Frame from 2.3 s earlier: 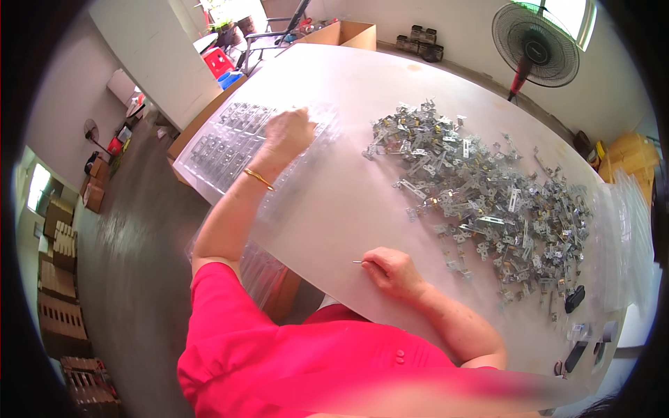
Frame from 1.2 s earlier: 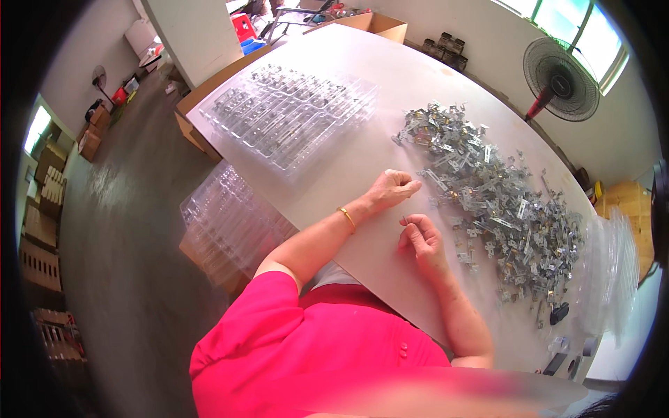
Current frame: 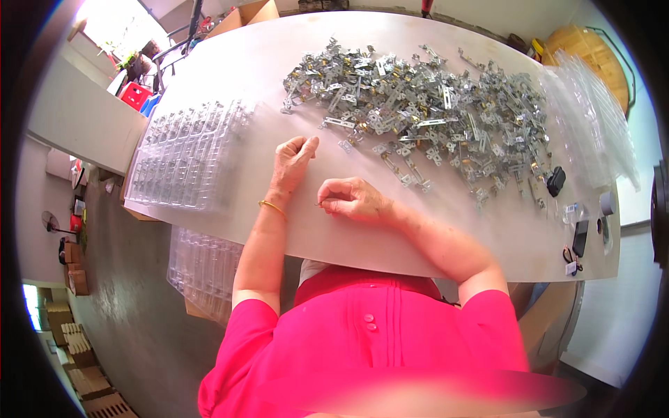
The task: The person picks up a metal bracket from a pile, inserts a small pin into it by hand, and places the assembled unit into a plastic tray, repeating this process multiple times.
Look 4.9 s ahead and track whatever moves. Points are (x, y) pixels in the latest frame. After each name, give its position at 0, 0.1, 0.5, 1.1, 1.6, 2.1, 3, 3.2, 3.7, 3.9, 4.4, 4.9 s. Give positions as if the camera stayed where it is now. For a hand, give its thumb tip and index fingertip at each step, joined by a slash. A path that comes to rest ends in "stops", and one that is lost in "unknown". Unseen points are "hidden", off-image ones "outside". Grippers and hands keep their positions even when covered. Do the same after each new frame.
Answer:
thin metal pin: (319, 204) (318, 205) (316, 210) (314, 229) (305, 250) (311, 256) (314, 255) (320, 233) (387, 127) (385, 120) (387, 100) (391, 84)
slotted metal bracket: (393, 165) (393, 165) (393, 165) (393, 165) (393, 165) (393, 165) (391, 175) (379, 154) (377, 118) (376, 113) (377, 90) (375, 93)
left hand: (317, 139)/(310, 158) (317, 138)/(311, 157) (315, 138)/(309, 157) (320, 146)/(308, 163) (302, 151)/(295, 170) (363, 161)/(356, 155) (375, 162)/(369, 167) (360, 143)/(355, 149) (364, 101)/(357, 108) (371, 95)/(359, 103) (367, 79)/(386, 85) (368, 85)/(377, 105)
right hand: (325, 205)/(323, 205) (325, 206)/(323, 205) (324, 211)/(321, 209) (323, 229)/(321, 228) (313, 250)/(313, 249) (321, 255)/(325, 252) (322, 253)/(323, 253) (337, 228)/(332, 224) (395, 130)/(389, 125) (396, 122)/(390, 120) (396, 103)/(390, 101) (398, 89)/(401, 91)

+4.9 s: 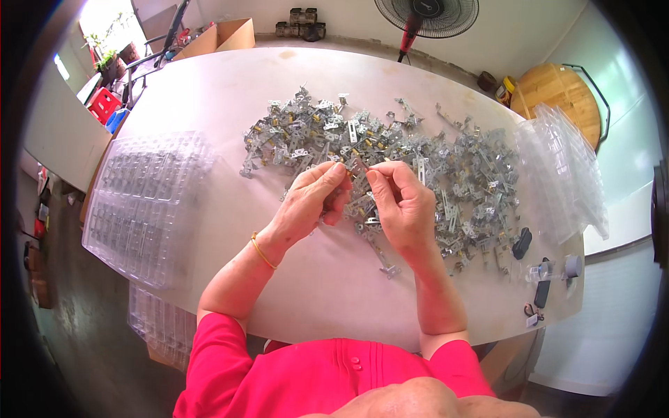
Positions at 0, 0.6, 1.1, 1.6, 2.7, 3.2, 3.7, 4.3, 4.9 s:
thin metal pin: (365, 167) (360, 185) (373, 178) (368, 175) (365, 193) (373, 181) (386, 171) (372, 173) (358, 175)
slotted metal bracket: (346, 180) (350, 187) (369, 196) (338, 178) (362, 201) (356, 188) (355, 183) (339, 179) (339, 190)
left hand: (338, 163)/(346, 187) (348, 173)/(345, 193) (360, 188)/(351, 201) (331, 160)/(338, 185) (358, 192)/(347, 209) (352, 178)/(345, 206) (339, 167)/(359, 170) (329, 162)/(349, 178) (340, 171)/(350, 190)
right hand: (372, 174)/(375, 176) (369, 183)/(377, 175) (376, 178)/(379, 176) (373, 181)/(378, 182) (375, 180)/(366, 190) (385, 181)/(386, 183) (396, 172)/(390, 174) (379, 175)/(378, 178) (368, 185)/(372, 180)

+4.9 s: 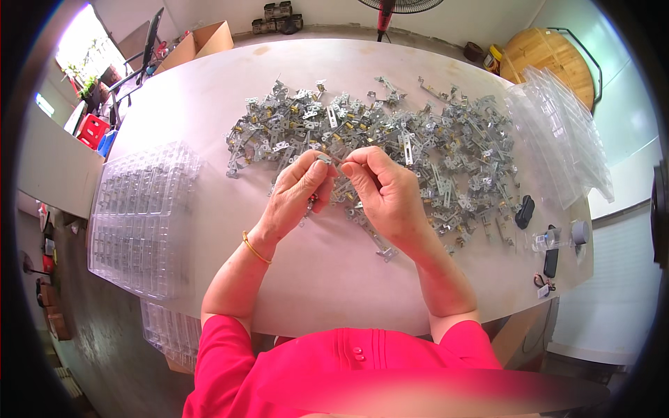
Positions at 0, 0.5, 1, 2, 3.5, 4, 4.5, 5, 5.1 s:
thin metal pin: (337, 160) (335, 170) (344, 158) (353, 169) (368, 144) (344, 167) (340, 179) (347, 175) (346, 177)
slotted metal bracket: (319, 178) (330, 176) (314, 177) (340, 180) (350, 168) (338, 165) (347, 169) stops
left hand: (319, 159)/(333, 176) (341, 177)/(334, 188) (311, 158)/(325, 177) (332, 177)/(335, 187) (343, 191)/(360, 168) (341, 182)/(343, 146) (347, 193)/(348, 151) (345, 190)/(347, 150) (343, 187)/(344, 149)
right hand: (348, 169)/(352, 164) (346, 172)/(348, 167) (352, 164)/(357, 163) (360, 164)/(351, 166) (373, 151)/(375, 151) (359, 173)/(361, 172) (356, 182)/(361, 180) (356, 179)/(360, 175) (362, 178)/(365, 175)

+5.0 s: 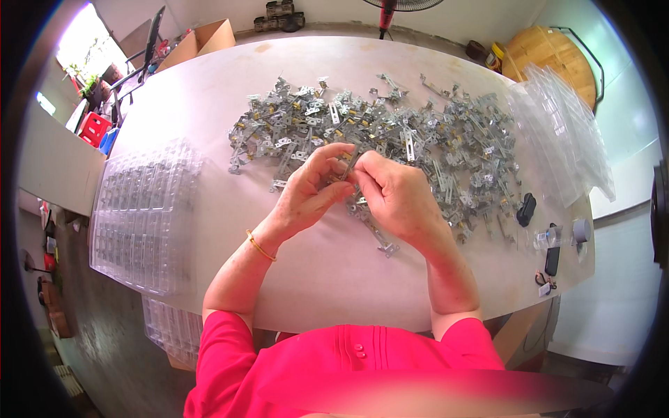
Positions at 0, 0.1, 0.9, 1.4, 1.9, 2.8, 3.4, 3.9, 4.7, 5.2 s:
thin metal pin: (349, 171) (349, 173) (384, 147) (382, 144) (270, 272) (277, 283) (275, 283) (277, 284) (275, 285) (270, 288)
slotted metal bracket: (350, 164) (349, 162) (373, 172) (317, 188) (153, 211) (154, 240) (163, 241) (163, 242) (163, 243) hidden
left hand: (347, 187)/(350, 147) (345, 184)/(346, 146) (371, 196)/(371, 168) (327, 188)/(318, 173) (156, 228)/(149, 221) (156, 250)/(152, 248) (164, 252)/(158, 249) (163, 253)/(158, 253) (163, 253)/(155, 254) (215, 224)/(210, 224)
right hand: (358, 176)/(362, 172) (364, 175)/(367, 172) (391, 151)/(391, 151) (386, 155)/(384, 151) (282, 270)/(281, 266) (286, 280)/(285, 276) (285, 281)/(284, 277) (285, 282)/(285, 278) (284, 283)/(283, 280) (280, 288)/(281, 283)

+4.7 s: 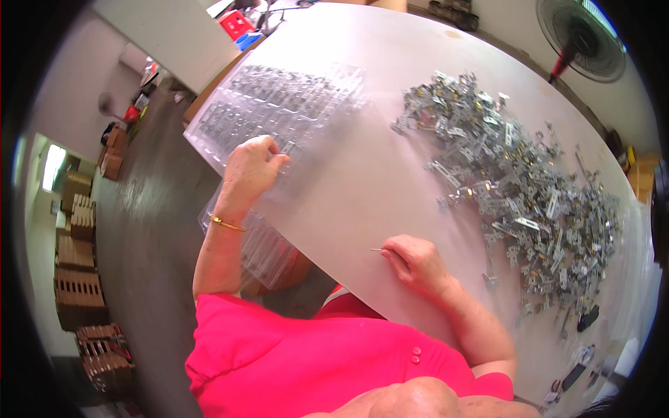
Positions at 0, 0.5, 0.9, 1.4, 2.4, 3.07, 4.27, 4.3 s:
thin metal pin: (376, 250) (371, 250) (369, 252) (366, 253) (363, 249) stops
left hand: (281, 159)/(271, 155) (362, 164)/(358, 160) (421, 168)/(417, 165) (459, 194)/(456, 187) (497, 179)/(483, 172) (493, 173)/(482, 173) (482, 168)/(477, 171) (481, 168)/(476, 170)
right hand: (385, 253)/(387, 249) (379, 255)/(383, 252) (378, 256)/(384, 253) (376, 257)/(380, 254) (370, 255)/(374, 251) stops

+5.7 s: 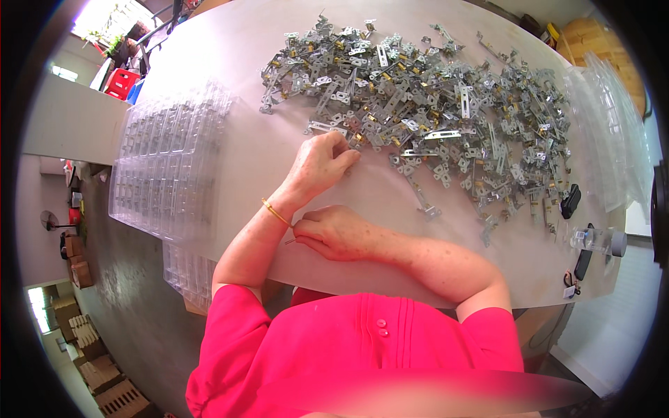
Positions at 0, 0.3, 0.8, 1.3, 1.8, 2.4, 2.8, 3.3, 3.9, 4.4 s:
thin metal pin: (291, 241) (291, 242) (291, 243) (291, 243) (291, 242) (400, 92) (398, 94) (395, 101) (412, 88) (392, 103)
slotted metal bracket: (326, 127) (326, 127) (326, 127) (327, 134) (307, 118) (380, 91) (384, 94) (389, 106) (380, 104) (374, 103)
left hand: (351, 155)/(342, 157) (350, 154)/(340, 155) (330, 146)/(325, 142) (318, 137)/(319, 125) (299, 130)/(301, 121) (367, 95)/(384, 106) (383, 102)/(386, 112) (386, 114)/(384, 111) (392, 126)/(391, 125) (363, 93)/(376, 110)
right hand: (303, 240)/(306, 237) (303, 241)/(306, 237) (303, 241)/(305, 236) (303, 242)/(308, 237) (301, 242)/(304, 235) (407, 106)/(410, 108) (407, 106)/(412, 107) (403, 111)/(407, 107) (417, 94)/(419, 95) (403, 108)/(406, 112)

